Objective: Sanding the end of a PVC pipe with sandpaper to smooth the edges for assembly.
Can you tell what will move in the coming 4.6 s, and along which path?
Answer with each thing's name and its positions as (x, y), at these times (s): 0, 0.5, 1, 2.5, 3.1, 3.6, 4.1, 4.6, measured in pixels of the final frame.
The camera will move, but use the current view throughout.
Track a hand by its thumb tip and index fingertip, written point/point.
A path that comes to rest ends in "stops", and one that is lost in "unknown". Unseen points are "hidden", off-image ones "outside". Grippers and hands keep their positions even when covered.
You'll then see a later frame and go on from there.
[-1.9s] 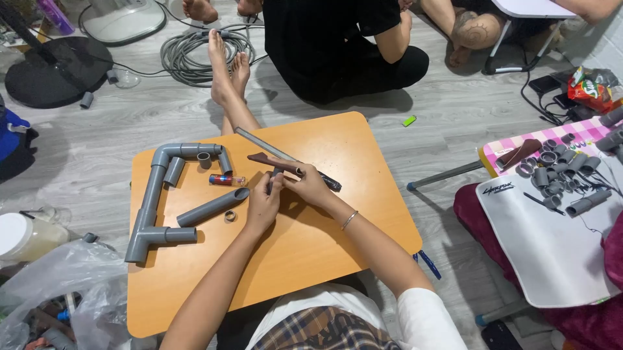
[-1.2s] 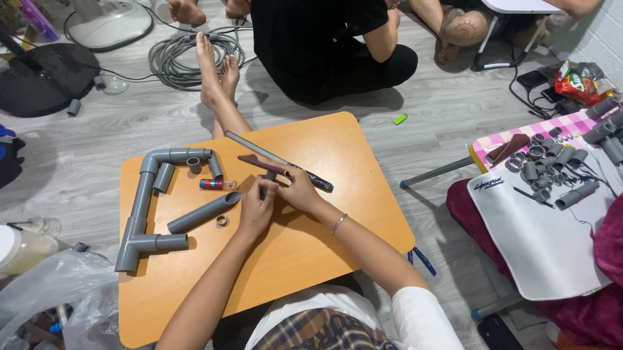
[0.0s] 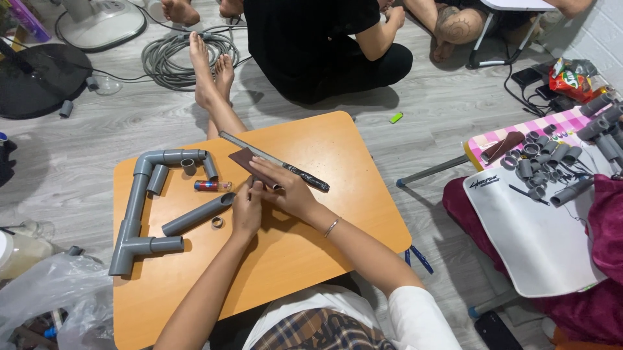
left hand: (259, 181)/(262, 180) (263, 180)/(264, 170) (265, 189)/(260, 171) (258, 185)/(266, 174) (257, 185)/(266, 173) (258, 185)/(264, 172) (257, 184)/(262, 168) (257, 185)/(262, 167)

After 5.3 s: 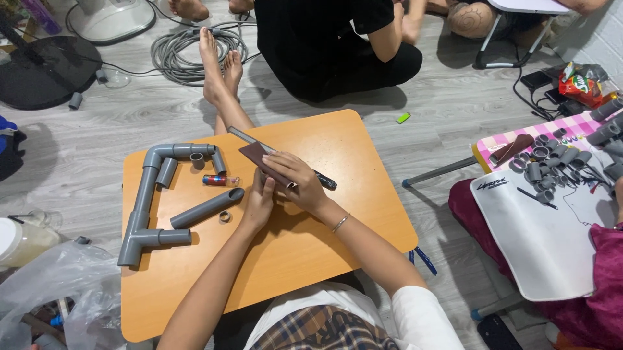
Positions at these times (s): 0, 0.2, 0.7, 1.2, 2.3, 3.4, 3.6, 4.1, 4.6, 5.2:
left hand: (271, 178)/(265, 160) (271, 181)/(266, 163) (259, 174)/(271, 169) (267, 175)/(273, 168) (266, 178)/(265, 161) (275, 179)/(271, 179) (274, 179)/(271, 174) (275, 180)/(270, 165) (272, 178)/(270, 173) (278, 177)/(273, 180)

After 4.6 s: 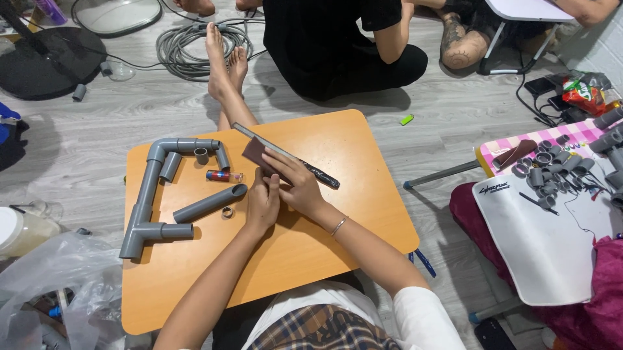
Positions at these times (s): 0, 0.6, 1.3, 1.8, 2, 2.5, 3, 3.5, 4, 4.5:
short gray PVC pipe: (267, 175) (271, 176) (270, 178) (270, 179) (269, 179) (269, 178) (274, 180) (277, 187) stops
left hand: (276, 176)/(274, 171) (282, 175)/(277, 178) (280, 175)/(273, 174) (281, 173)/(275, 174) (280, 172)/(276, 174) (279, 171)/(276, 174) (286, 175)/(278, 177) (294, 183)/(280, 180) (291, 180)/(278, 171) (294, 183)/(278, 190)
right hand: (262, 179)/(261, 156) (266, 181)/(269, 149) (273, 172)/(264, 159) (266, 177)/(267, 147) (267, 178)/(268, 145) (266, 179)/(269, 143) (275, 173)/(273, 143) (270, 176)/(269, 150) (272, 170)/(271, 147) (272, 180)/(271, 149)

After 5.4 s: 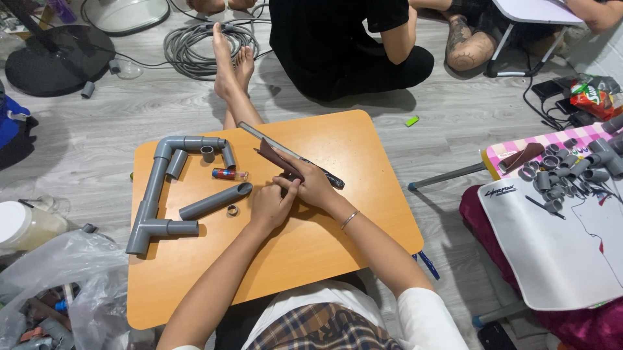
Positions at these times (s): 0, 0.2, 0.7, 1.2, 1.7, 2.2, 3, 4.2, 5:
folded brown sandpaper: (277, 159) (275, 163) (307, 137) (279, 150) (277, 149) (291, 147) (280, 154) (276, 156) (289, 154)
short gray PVC pipe: (284, 189) (283, 189) (268, 170) (277, 171) (274, 170) (267, 170) (280, 177) (285, 177) (280, 177)
left hand: (298, 183)/(286, 188) (297, 182)/(285, 190) (275, 169)/(277, 173) (281, 180)/(276, 162) (280, 175)/(275, 160) (273, 172)/(266, 156) (287, 180)/(283, 167) (285, 190)/(282, 170) (287, 181)/(283, 165)
right hand: (273, 182)/(273, 148) (274, 182)/(272, 152) (305, 150)/(295, 147) (285, 171)/(277, 144) (285, 162)/(276, 144) (293, 161)/(288, 139) (280, 168)/(277, 143) (275, 179)/(274, 148) (286, 163)/(287, 149)

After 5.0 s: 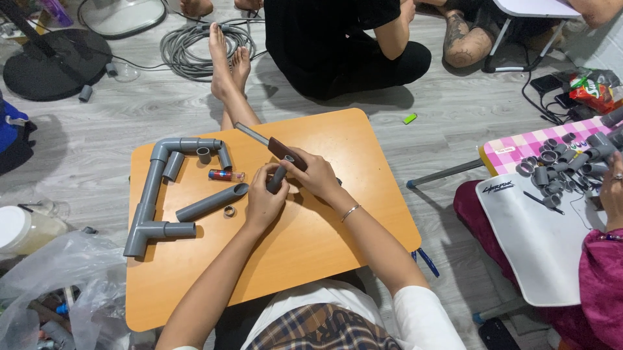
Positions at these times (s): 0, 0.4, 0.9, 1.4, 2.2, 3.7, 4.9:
right hand: (283, 163)/(284, 150) (283, 164)/(279, 146) (278, 164)/(284, 134) (279, 168)/(280, 142) (279, 168)/(280, 140) (291, 174)/(280, 141) (284, 174)/(273, 147)

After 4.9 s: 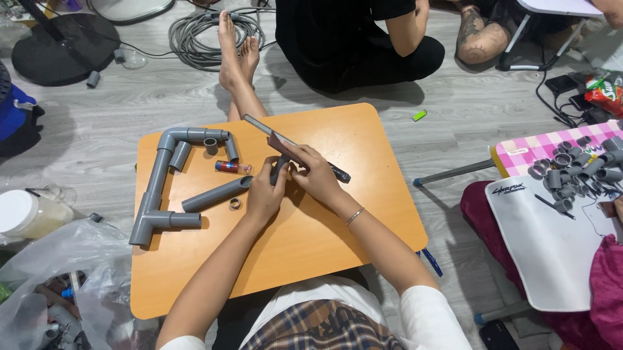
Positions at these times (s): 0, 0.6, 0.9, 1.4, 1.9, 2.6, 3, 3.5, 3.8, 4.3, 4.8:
short gray PVC pipe: (278, 170) (289, 177) (288, 177) (287, 177) (286, 175) (285, 174) (284, 174) (288, 177) (285, 175) (284, 172) (288, 176)
left hand: (287, 165)/(281, 162) (297, 177)/(288, 168) (297, 177)/(287, 170) (297, 177)/(287, 169) (295, 176)/(288, 165) (293, 173)/(288, 161) (294, 173)/(289, 161) (297, 176)/(293, 168) (292, 173)/(291, 164) (291, 167)/(290, 159) (298, 176)/(294, 173)
right hand: (292, 168)/(282, 140) (296, 178)/(280, 143) (297, 177)/(283, 139) (289, 174)/(284, 136) (290, 170)/(284, 137) (293, 170)/(285, 143) (295, 175)/(283, 138) (302, 174)/(280, 145) (293, 171)/(281, 147) (289, 171)/(285, 138) (296, 180)/(280, 144)

